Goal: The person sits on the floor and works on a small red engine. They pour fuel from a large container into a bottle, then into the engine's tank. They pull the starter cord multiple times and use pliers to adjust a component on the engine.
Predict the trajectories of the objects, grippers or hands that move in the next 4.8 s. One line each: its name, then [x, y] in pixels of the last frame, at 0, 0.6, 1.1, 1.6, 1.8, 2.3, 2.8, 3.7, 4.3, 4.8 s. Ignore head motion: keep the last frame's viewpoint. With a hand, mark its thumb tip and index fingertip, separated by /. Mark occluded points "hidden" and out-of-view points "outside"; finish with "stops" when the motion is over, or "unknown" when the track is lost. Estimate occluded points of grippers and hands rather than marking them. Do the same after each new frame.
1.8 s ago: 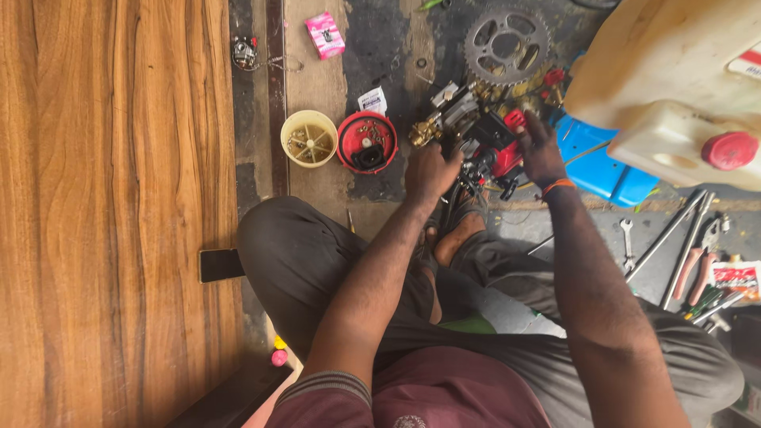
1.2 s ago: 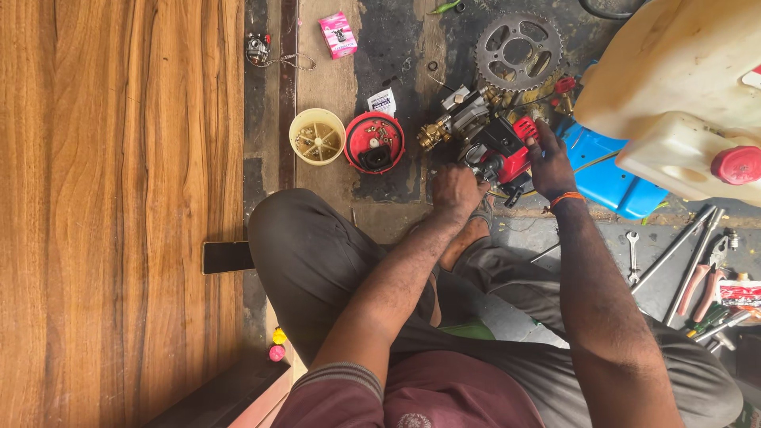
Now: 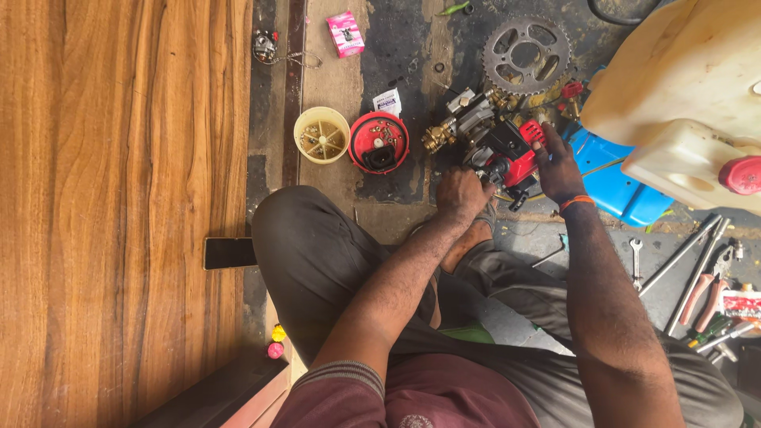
left hand: [496, 188]/[470, 180] [498, 189]/[467, 180] [491, 189]/[462, 181] [493, 188]/[467, 182] [495, 190]/[468, 182] [488, 186]/[468, 189] [511, 173]/[489, 163] [490, 180]/[492, 166] [535, 177]/[533, 111] [556, 163]/[523, 102]
right hand: [529, 137]/[541, 112] [528, 136]/[540, 110] [530, 139]/[541, 114] [531, 139]/[543, 116] [530, 138]/[543, 115] [538, 151]/[559, 129] [530, 191]/[549, 177] [504, 156]/[525, 131] [638, 264]/[659, 265] [671, 292]/[721, 260]

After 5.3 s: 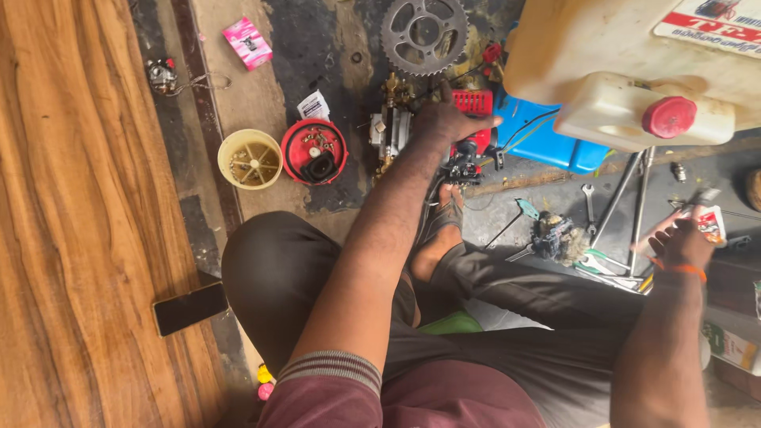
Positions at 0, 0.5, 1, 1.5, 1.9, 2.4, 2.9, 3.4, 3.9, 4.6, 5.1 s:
small red engine with brass pump: [442, 136] [438, 135] [440, 132] [439, 132] [438, 132] [437, 132] [437, 132] [437, 134] [438, 129] [425, 122] [430, 124]
pink-handled pliers: [680, 220] [502, 231] [456, 212] [463, 200] [462, 201] [459, 199] [466, 195] [456, 201] [457, 222] [552, 217] [544, 213]
T-handle socket wrench: [684, 283] [684, 283] [684, 283] [684, 283] [684, 283] [684, 283] [684, 283] [684, 283] [684, 283] [684, 283] [701, 283]
left hand: [500, 123]/[438, 79] [498, 123]/[447, 105] [497, 121]/[435, 103] [494, 124]/[432, 102] [493, 124]/[435, 102] [492, 125]/[443, 99] [492, 126]/[446, 101] [496, 123]/[443, 103] [495, 112]/[437, 90] [467, 143]/[411, 105] [440, 126]/[409, 72]
right hand: [696, 200]/[674, 201] [512, 242]/[487, 218] [468, 233]/[446, 192] [478, 218]/[448, 190] [465, 208]/[452, 207] [460, 214]/[441, 207] [487, 201]/[455, 184] [453, 219]/[439, 213] [475, 240]/[441, 206] [554, 215]/[569, 210] [653, 253]/[661, 245]

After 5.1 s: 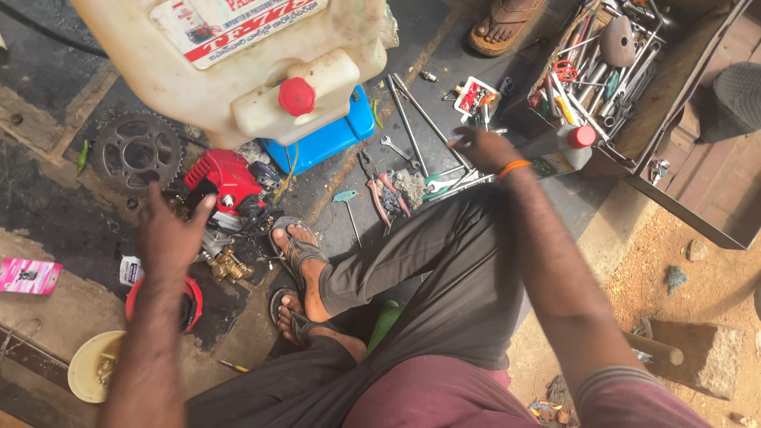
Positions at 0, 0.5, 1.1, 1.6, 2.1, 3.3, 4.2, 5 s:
small red engine with brass pump: [221, 204] [221, 204] [222, 201] [230, 206] [225, 209] [227, 193] [235, 195] [216, 203]
T-handle socket wrench: [497, 138] [508, 125] [523, 108] [299, 203] [298, 207] [304, 201] [259, 180] [307, 209]
left hand: [210, 207]/[147, 190] [136, 420]/[119, 418] [236, 161]/[167, 188] [273, 204]/[189, 216] [268, 234]/[196, 243] [224, 163]/[200, 177] [212, 174]/[199, 163] [207, 177]/[196, 176]
right hand: [449, 149]/[454, 136] [491, 195]/[501, 192] [511, 137]/[518, 137] [305, 230]/[310, 221] [290, 225]/[305, 223] [289, 208]/[316, 215] [228, 175]/[236, 170] [297, 219]/[308, 225]

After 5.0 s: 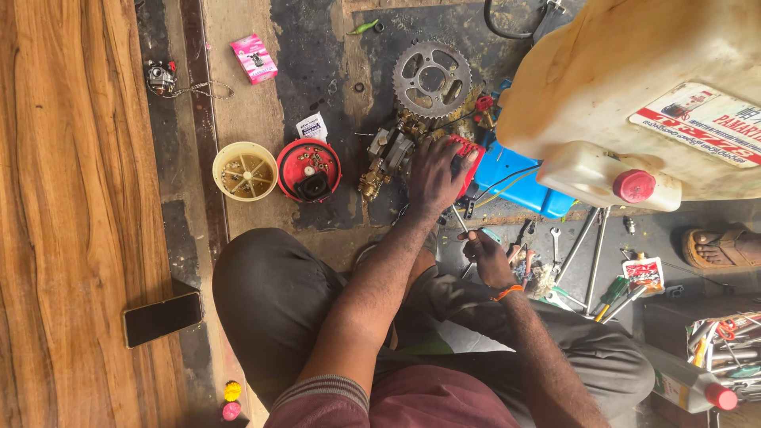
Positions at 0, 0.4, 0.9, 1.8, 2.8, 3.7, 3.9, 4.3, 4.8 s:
T-handle socket wrench: [461, 222] [462, 220] [460, 221] [439, 232] [446, 230] [438, 230] [438, 229] [438, 231] [444, 228]
left hand: [473, 156]/[458, 143] [479, 157]/[456, 141] [479, 155]/[451, 143] [470, 200]/[445, 149] stops
right hand: [470, 231]/[462, 238] [475, 226]/[467, 242] [470, 225]/[469, 242] [442, 243]/[441, 258] [463, 260]/[456, 239] [441, 230]/[439, 255] [442, 232]/[442, 258] [445, 234]/[445, 258] [453, 239]/[458, 265]

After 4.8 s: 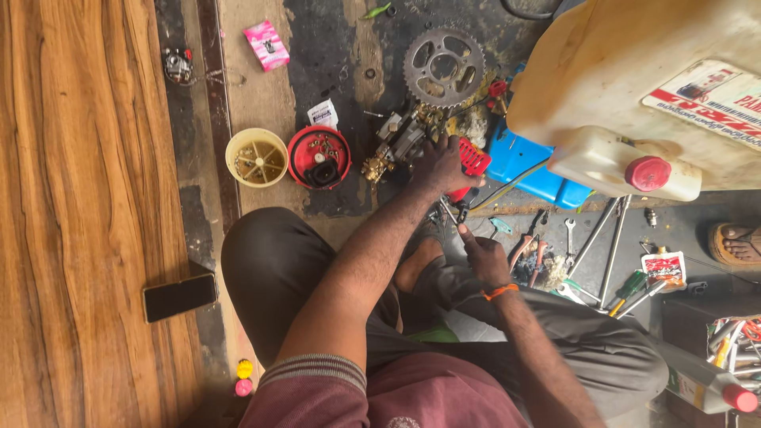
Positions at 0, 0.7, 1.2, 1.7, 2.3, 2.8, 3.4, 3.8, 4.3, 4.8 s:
pink-handled pliers: [533, 243] [533, 243] [533, 243] [533, 243] [533, 243] [533, 243] [533, 243] [533, 243] [533, 245] [590, 260]
T-handle socket wrench: [452, 216] [462, 215] [469, 208] [471, 209] [464, 210] [472, 206] [512, 192] [502, 210] [510, 216] [515, 215]
left hand: [481, 188]/[453, 139] [478, 161]/[468, 141] [467, 155]/[465, 129] [455, 193]/[462, 132] [434, 209]/[450, 141] [439, 208]/[452, 139] [489, 183]/[471, 128] [477, 218]/[480, 151] stops
right hand: [461, 228]/[466, 255] [478, 235]/[492, 242] [484, 221]/[509, 225] [482, 221]/[505, 228] [482, 227]/[496, 233] [489, 220]/[502, 223] [540, 204]/[532, 207] [583, 211]/[550, 203] [510, 247]/[538, 240] [588, 267]/[595, 246]

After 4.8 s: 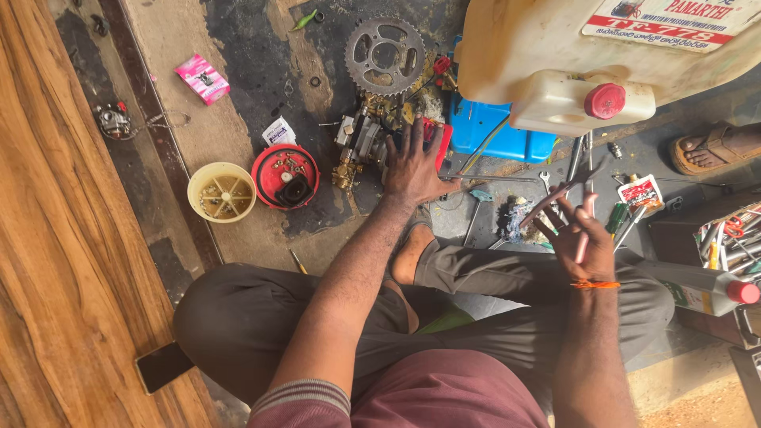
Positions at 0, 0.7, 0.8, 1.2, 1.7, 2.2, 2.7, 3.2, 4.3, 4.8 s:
pink-handled pliers: [574, 202] [478, 209] [467, 223] [505, 210] [498, 210] stops
T-handle socket wrench: [493, 178] [469, 123] [485, 136] [447, 116] [369, 132] [362, 147] [353, 154] [366, 139] [524, 208] [508, 219]
left hand: [458, 185]/[438, 124] [451, 179]/[433, 124] [447, 167]/[431, 122] [433, 157]/[425, 156] [408, 145]/[399, 151] [396, 145]/[395, 159] [397, 148]/[397, 155] [422, 161]/[401, 157] [446, 187]/[434, 177] [422, 170]/[408, 166]
right hand: [576, 208]/[576, 187] [477, 243]/[475, 215] [456, 259]/[448, 221] [488, 207]/[498, 203] [478, 211]/[491, 201] [475, 204]/[490, 204] [466, 186]/[476, 175] [417, 182]/[412, 128] [527, 189]/[508, 196] [491, 207]/[490, 218]

